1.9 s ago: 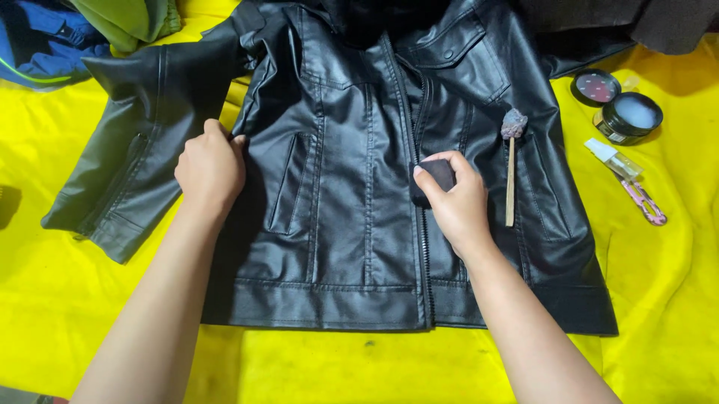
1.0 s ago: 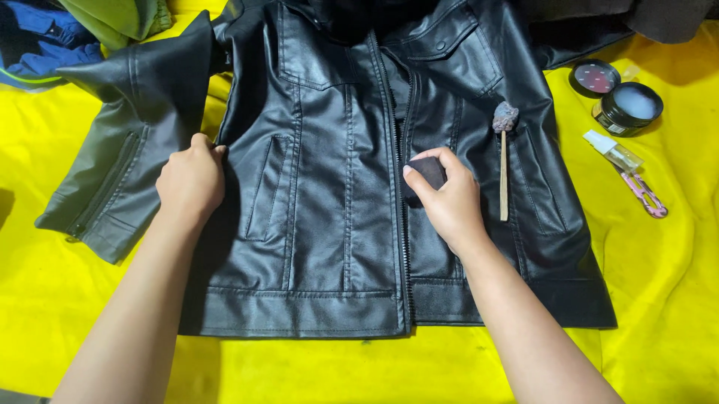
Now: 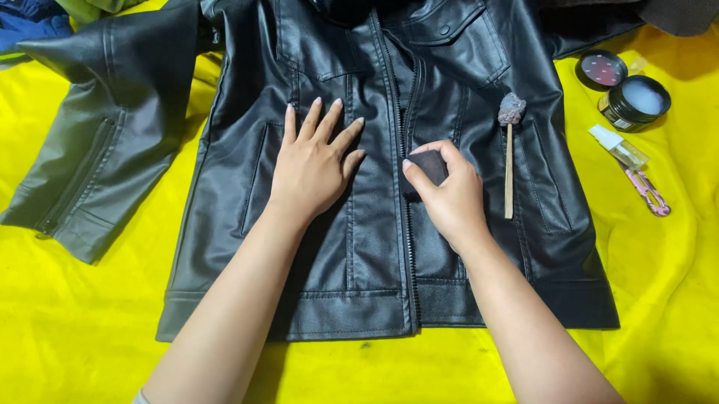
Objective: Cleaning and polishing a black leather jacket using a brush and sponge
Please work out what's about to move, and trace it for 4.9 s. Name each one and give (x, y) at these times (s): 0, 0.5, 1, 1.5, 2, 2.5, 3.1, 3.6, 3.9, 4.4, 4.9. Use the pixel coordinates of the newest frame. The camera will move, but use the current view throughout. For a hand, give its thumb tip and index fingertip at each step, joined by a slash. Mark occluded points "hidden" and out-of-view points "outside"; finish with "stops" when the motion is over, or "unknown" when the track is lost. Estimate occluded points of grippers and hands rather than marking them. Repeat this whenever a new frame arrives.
black leather jacket: (386, 146) (381, 145) (379, 145) (377, 142) (382, 141) (379, 140) (372, 139) (386, 137) (376, 139) (379, 138) (373, 142)
black sponge: (426, 171) (435, 166) (441, 165) (433, 167) (406, 176) (391, 184) stops
left hand: (361, 150)/(359, 122) (356, 150)/(355, 118) (353, 148)/(355, 118) (352, 146)/(354, 116) (356, 147)/(355, 116) (233, 86)/(207, 69) (219, 74)/(198, 72) (348, 134)/(326, 81) (346, 154)/(333, 118) (374, 159)/(371, 124) (377, 165)/(372, 129)
right hand: (405, 166)/(415, 155) (413, 163)/(420, 154) (420, 158)/(425, 151) (413, 165)/(420, 156) (384, 182)/(393, 150) (375, 204)/(378, 162) (375, 209)/(379, 167) (374, 206)/(379, 165) stops

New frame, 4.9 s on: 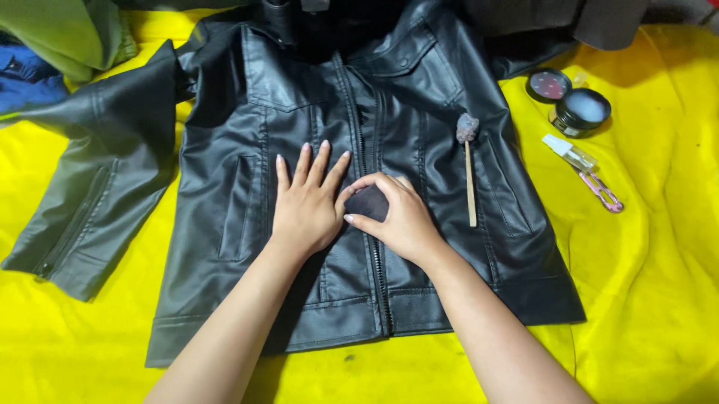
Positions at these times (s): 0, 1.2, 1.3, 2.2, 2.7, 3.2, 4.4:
black leather jacket: (348, 167) (355, 171) (359, 170) (364, 170) (356, 167) (358, 168) (353, 172)
black sponge: (366, 204) (429, 262) (422, 275) (435, 297) (525, 245) (434, 274) (462, 283)
left hand: (354, 188)/(347, 155) (366, 197)/(359, 171) (376, 188)/(369, 177) (399, 200)/(381, 184) (381, 218)/(362, 202) (374, 189)/(370, 173) (402, 151)/(394, 130)
right hand: (352, 225)/(354, 191) (423, 280)/(408, 257) (414, 296)/(403, 262) (429, 311)/(411, 280) (504, 253)/(529, 208) (437, 313)/(418, 248) (452, 316)/(454, 262)

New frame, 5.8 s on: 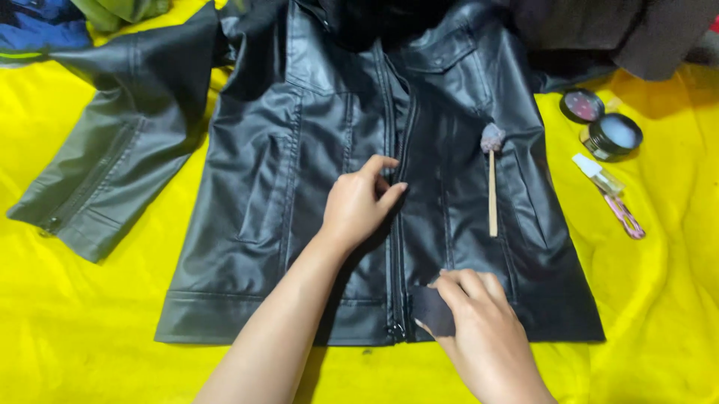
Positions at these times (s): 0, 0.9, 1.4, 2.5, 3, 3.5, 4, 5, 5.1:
black sponge: (433, 311) (430, 280) (435, 285) (430, 316) (425, 313) (425, 291) (414, 288) (423, 286) (422, 286)
left hand: (399, 189)/(392, 168) (399, 193)/(392, 172) (395, 193)/(388, 172) (391, 190)/(387, 169) (392, 190)/(386, 171) (396, 196)/(393, 173) (401, 194)/(391, 163) (413, 203)/(410, 175) (413, 205)/(411, 175)
right hand: (448, 336)/(436, 290) (421, 300)/(430, 254) (426, 302)/(430, 272) (427, 333)/(418, 302) (422, 332)/(412, 298) (400, 304)/(418, 264) (395, 299)/(414, 263) (411, 298)/(423, 264) (411, 297)/(423, 264)

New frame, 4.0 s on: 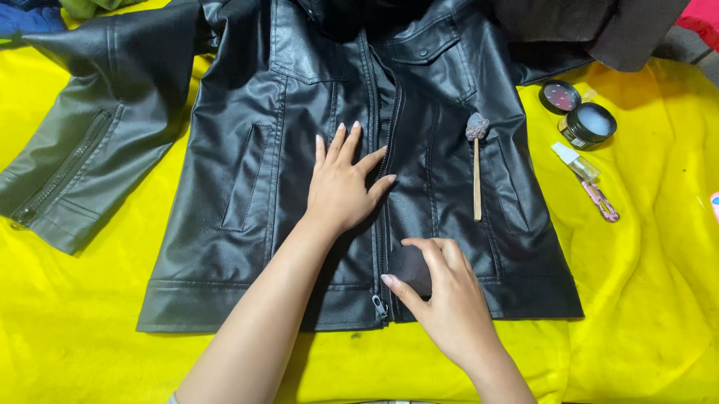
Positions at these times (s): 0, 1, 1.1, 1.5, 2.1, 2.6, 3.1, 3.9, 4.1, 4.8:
black sponge: (409, 269) (417, 268) (417, 268) (490, 226) (582, 194) (575, 203) stops
wooden stick brush with cloth tip: (476, 166) (476, 166) (476, 166) (476, 166) (476, 166) (481, 166) (450, 184) (446, 191) stops
left hand: (392, 179)/(381, 149) (404, 188)/(401, 160) (405, 190)/(402, 160) (406, 188)/(401, 160) (404, 188)/(399, 160) (402, 188)/(402, 160) (404, 198)/(384, 143) (397, 214)/(383, 149) unknown
right hand: (391, 282)/(408, 246) (407, 279)/(417, 246) (407, 279)/(417, 247) (473, 244)/(491, 197) (563, 206)/(605, 189) (469, 194)/(491, 168) (473, 194)/(475, 189) (467, 201)/(470, 196) stops

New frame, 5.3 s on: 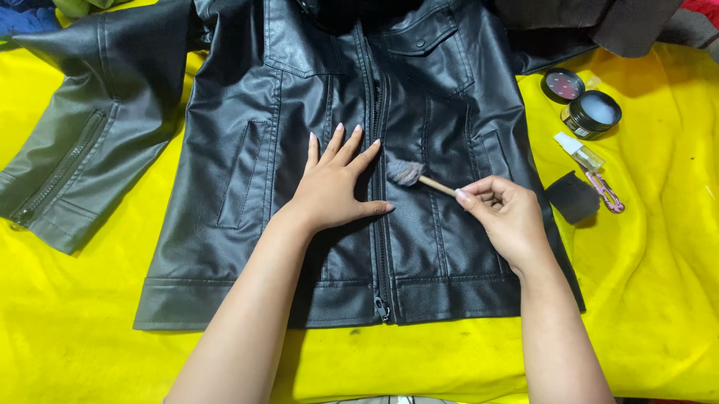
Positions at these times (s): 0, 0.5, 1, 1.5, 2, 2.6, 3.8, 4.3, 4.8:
wooden stick brush with cloth tip: (438, 186) (442, 180) (445, 183) (460, 164) (454, 168) (447, 176) (440, 181) (438, 183) (433, 181)
left hand: (389, 209)/(376, 143) (389, 209)/(375, 142) (388, 209)/(375, 142) (389, 210)/(375, 142) (391, 210)/(376, 144) (391, 209)/(377, 143) (312, 90)/(316, 75) unknown
right hand: (459, 196)/(463, 192) (462, 190)/(466, 187) (461, 197)/(466, 189) (471, 182)/(476, 175) (472, 183)/(480, 177) (462, 191)/(471, 181) (461, 192)/(467, 188) (458, 197)/(463, 192) (455, 198)/(459, 194)

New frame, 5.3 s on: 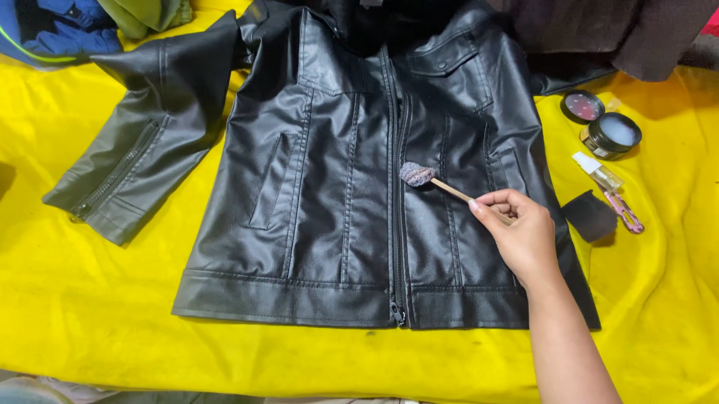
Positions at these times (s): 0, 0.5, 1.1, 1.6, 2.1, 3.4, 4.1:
wooden stick brush with cloth tip: (452, 191) (449, 194) (468, 181) (486, 173) (469, 184) (470, 183) (466, 190)
right hand: (474, 210)/(479, 205) (473, 212)/(477, 207) (491, 201)/(493, 198) (502, 197)/(502, 185) (487, 206)/(485, 192) (492, 201)/(491, 192) (489, 207)/(490, 199)

